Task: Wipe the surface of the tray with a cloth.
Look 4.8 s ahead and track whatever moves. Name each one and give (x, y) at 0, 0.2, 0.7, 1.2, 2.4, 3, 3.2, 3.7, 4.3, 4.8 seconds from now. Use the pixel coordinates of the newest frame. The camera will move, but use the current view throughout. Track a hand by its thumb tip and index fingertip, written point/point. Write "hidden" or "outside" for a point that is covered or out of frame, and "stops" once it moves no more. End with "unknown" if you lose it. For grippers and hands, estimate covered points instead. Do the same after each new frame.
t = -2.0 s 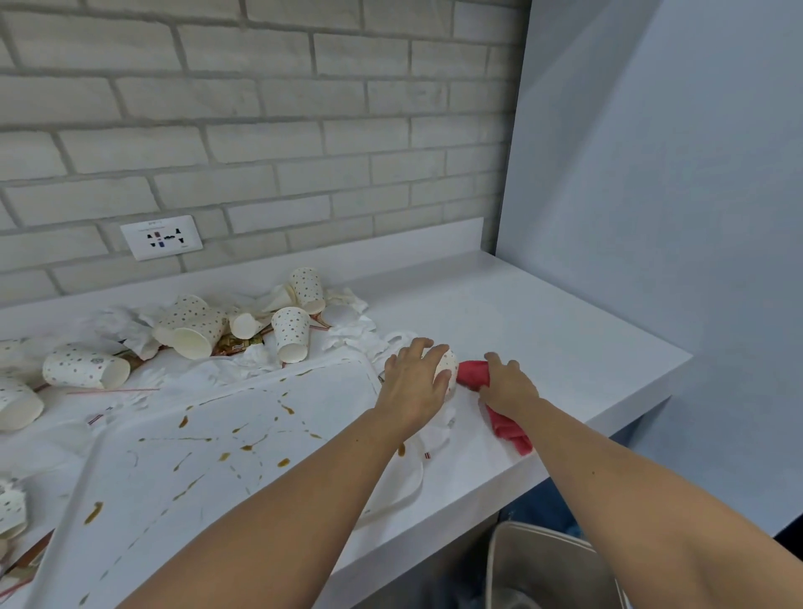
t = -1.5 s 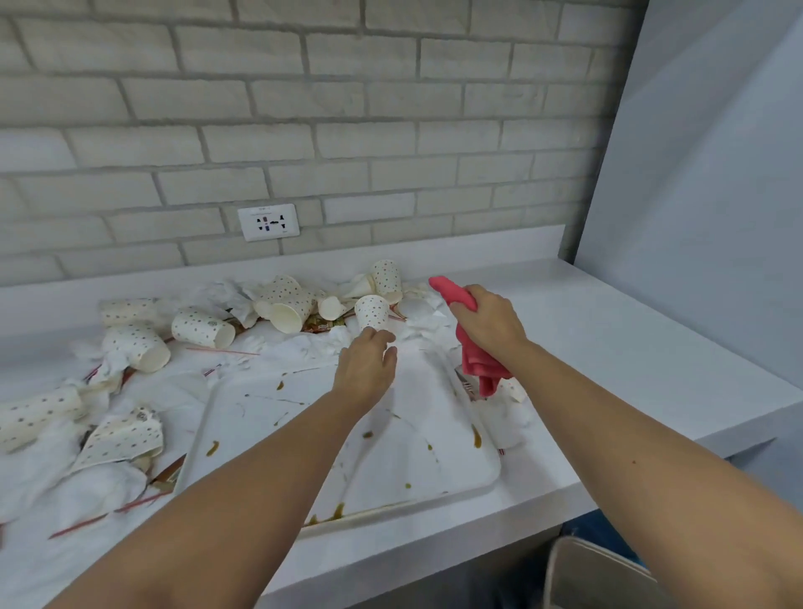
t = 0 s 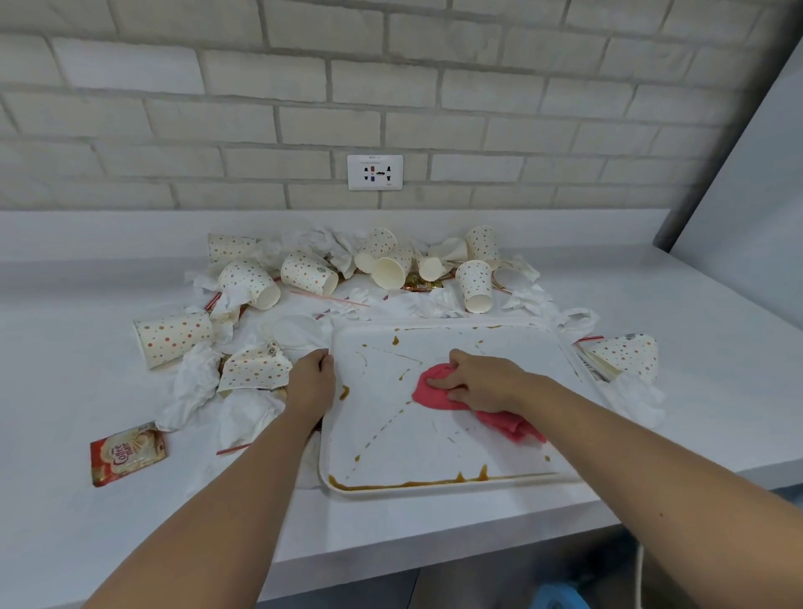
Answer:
red cloth: (474, 402) (469, 393) (469, 390) (450, 382) (397, 363) (396, 360) (382, 386) (380, 401) (390, 404) (385, 449)
white plastic tray: (462, 402) (459, 401) (449, 401) (452, 397) (467, 387) stops
left hand: (323, 356)/(331, 373) (324, 353)/(332, 359) (325, 354)/(327, 338) (326, 353)/(324, 338) (327, 352)/(325, 340) (326, 352)/(327, 340) (325, 354)/(329, 343) (324, 353)/(325, 340) (324, 351)/(322, 337) (324, 352)/(322, 333)
right hand: (446, 388)/(426, 378) (440, 369)/(428, 357) (432, 366)/(435, 359) (417, 370)/(415, 362) (384, 339)/(385, 334) (379, 338)/(379, 334) (355, 371)/(348, 372) (351, 378)/(354, 385) (358, 388)/(343, 384) (352, 454)/(345, 457)

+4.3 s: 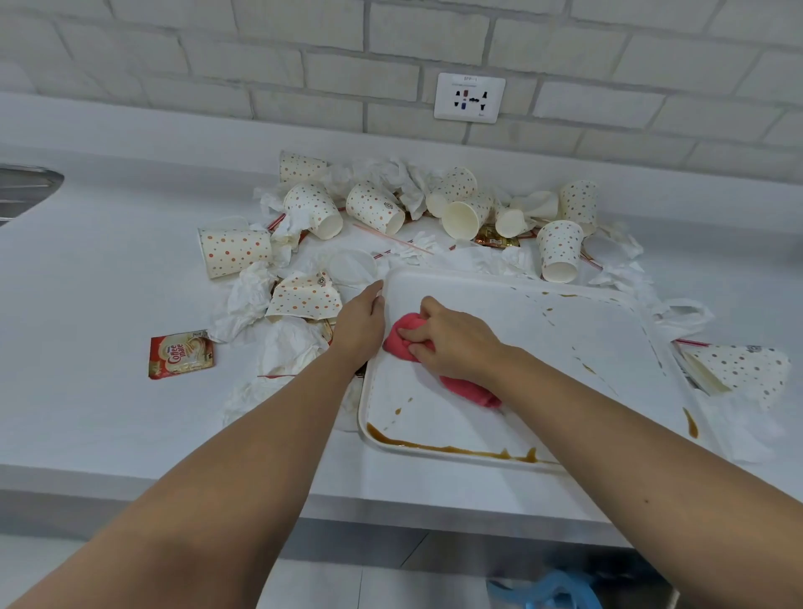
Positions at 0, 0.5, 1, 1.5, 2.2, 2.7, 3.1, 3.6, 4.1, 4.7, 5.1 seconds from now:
red cloth: (437, 364) (423, 410) (428, 410) (437, 429) (429, 410) (548, 434) (495, 436) (520, 384) (526, 395) (528, 390) (471, 391)
right hand: (406, 341)/(391, 333) (388, 408)/(381, 409) (376, 387)/(370, 377) (405, 435)/(388, 433) (381, 408)/(373, 395) (514, 456)/(502, 455) (458, 444)/(443, 436) (480, 364)/(470, 353) (485, 385)/(476, 372) (488, 370)/(473, 355) (443, 368)/(437, 358)

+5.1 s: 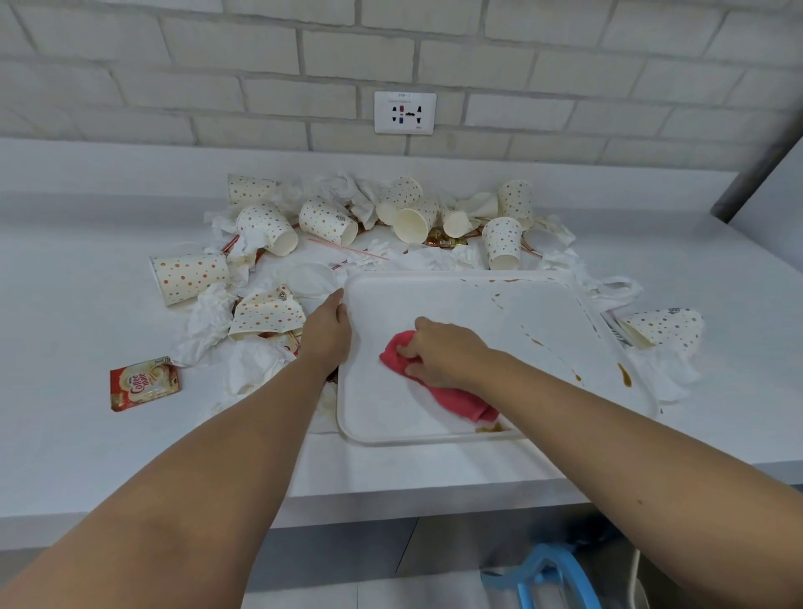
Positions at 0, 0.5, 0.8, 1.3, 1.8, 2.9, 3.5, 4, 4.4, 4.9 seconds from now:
red cloth: (437, 380) (449, 348) (447, 347) (453, 358) (430, 337) (469, 320) (471, 328) (509, 332) (490, 326) (511, 332)
white plastic tray: (479, 354) (477, 354) (470, 354) (467, 358) (466, 359) (455, 359) stops
left hand: (339, 303)/(337, 286) (337, 303)/(340, 299) (340, 289)/(341, 282) (466, 309)/(441, 302) (439, 298)/(438, 293) (494, 280)/(490, 280) (496, 284)/(486, 278) (548, 306)/(553, 298) (516, 284)/(505, 281) (549, 310)/(562, 303)
right hand: (406, 361)/(401, 353) (446, 292)/(455, 290) (544, 301)/(532, 299) (611, 321)/(598, 298) (611, 331)/(596, 326) (604, 324)/(593, 304) stops

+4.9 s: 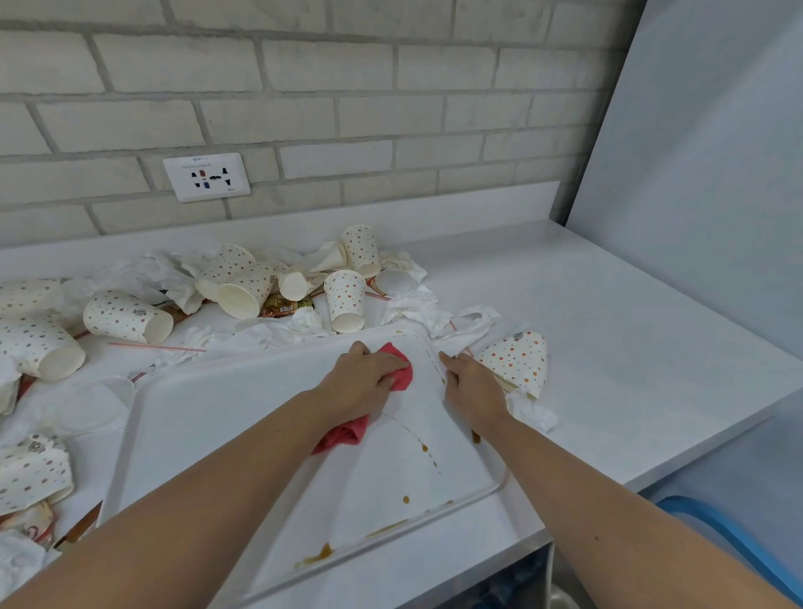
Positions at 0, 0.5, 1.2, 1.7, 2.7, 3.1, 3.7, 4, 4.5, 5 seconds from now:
red cloth: (361, 402) (383, 374) (363, 385) (383, 416) (342, 421) (399, 406) (394, 430) (410, 450) (400, 442) (413, 470)
left hand: (391, 370)/(407, 356) (402, 337)/(410, 337) (387, 354)/(405, 347) (423, 399)/(445, 392) (380, 396)/(399, 381) (437, 386)/(452, 385) (434, 407)/(457, 399) (461, 431)/(485, 421) (440, 430)/(470, 422) (456, 470)/(494, 472)
right hand: (452, 367)/(438, 347) (452, 369)/(439, 361) (452, 366)/(436, 351) (454, 368)/(440, 350) (474, 403)/(468, 409) (474, 407)/(463, 414) (476, 409)/(458, 407) (470, 406)/(461, 418) (475, 406)/(458, 414) (476, 408)/(459, 415)

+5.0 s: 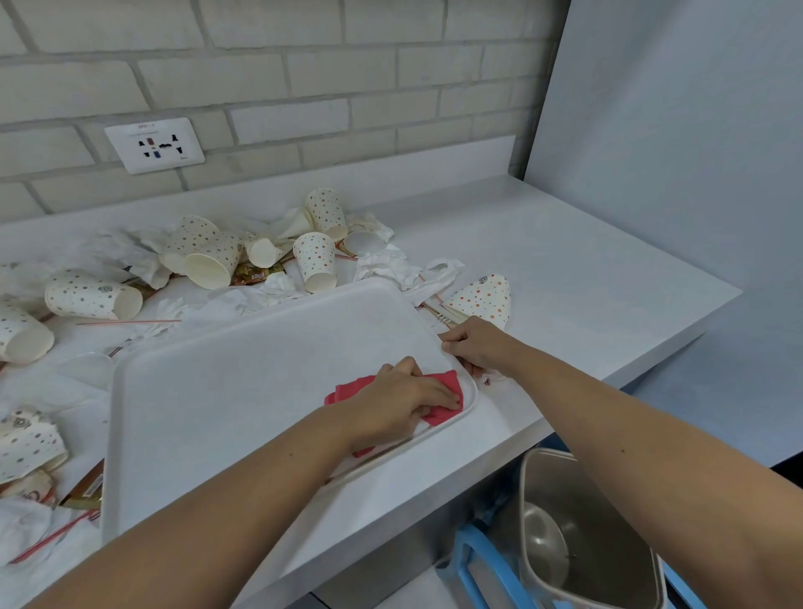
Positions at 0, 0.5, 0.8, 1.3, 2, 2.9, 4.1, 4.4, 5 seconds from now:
red cloth: (394, 404) (396, 389) (393, 398) (373, 409) (360, 410) (234, 450) (285, 432) (220, 454) (182, 466)
white plastic tray: (286, 404) (286, 401) (289, 402) (293, 405) (296, 405) (296, 384) (299, 381) (295, 383) (304, 379)
left hand: (432, 399)/(466, 397) (423, 389)/(461, 391) (420, 400)/(462, 401) (322, 379)/(349, 363) (119, 432)/(103, 423) (92, 397)/(105, 387) (94, 387)/(111, 371) (92, 390)/(130, 396) (98, 379)/(133, 383)
right hand: (447, 347)/(433, 355) (447, 347)/(440, 361) (447, 348)/(440, 362) (441, 346)/(442, 337) (427, 414)/(378, 404) (286, 484)/(237, 455) (301, 481)/(252, 406) (231, 513)/(197, 455) (133, 533)/(177, 467)

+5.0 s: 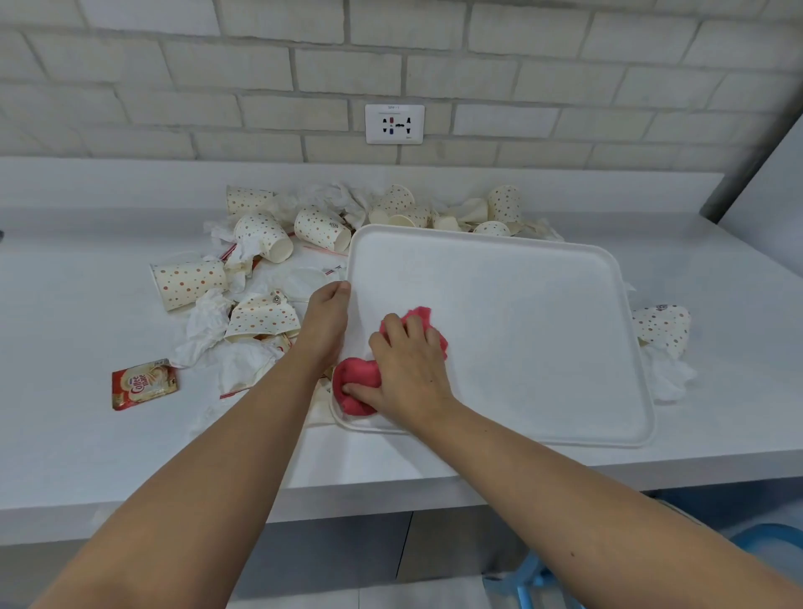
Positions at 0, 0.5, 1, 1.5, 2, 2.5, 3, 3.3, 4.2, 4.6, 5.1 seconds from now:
red cloth: (386, 364) (400, 364) (426, 325) (493, 246) (407, 240) (463, 193) (592, 229) (622, 223) (598, 327) (465, 375) (413, 314)
white plastic tray: (489, 334) (486, 332) (501, 317) (494, 271) (516, 267) (513, 271) (500, 265) (504, 247) (462, 209) (453, 222) (458, 236)
left hand: (345, 283)/(363, 294) (358, 283)/(365, 301) (364, 255)/(383, 257) (336, 224)/(371, 239) (362, 202)/(395, 208) (377, 190)/(410, 213) (362, 180)/(397, 203) (354, 163)/(390, 189) (324, 152)/(358, 177) (335, 165)/(364, 187) (325, 186)/(358, 208)
right hand: (345, 397)/(380, 365) (389, 372)/(379, 349) (389, 330)/(390, 311) (474, 218)/(481, 199) (376, 235)/(373, 212) (450, 172)/(435, 141) (600, 193)/(594, 163) (635, 181)/(628, 159) (574, 293)/(561, 295) (433, 332)/(428, 328) (388, 274)/(373, 251)

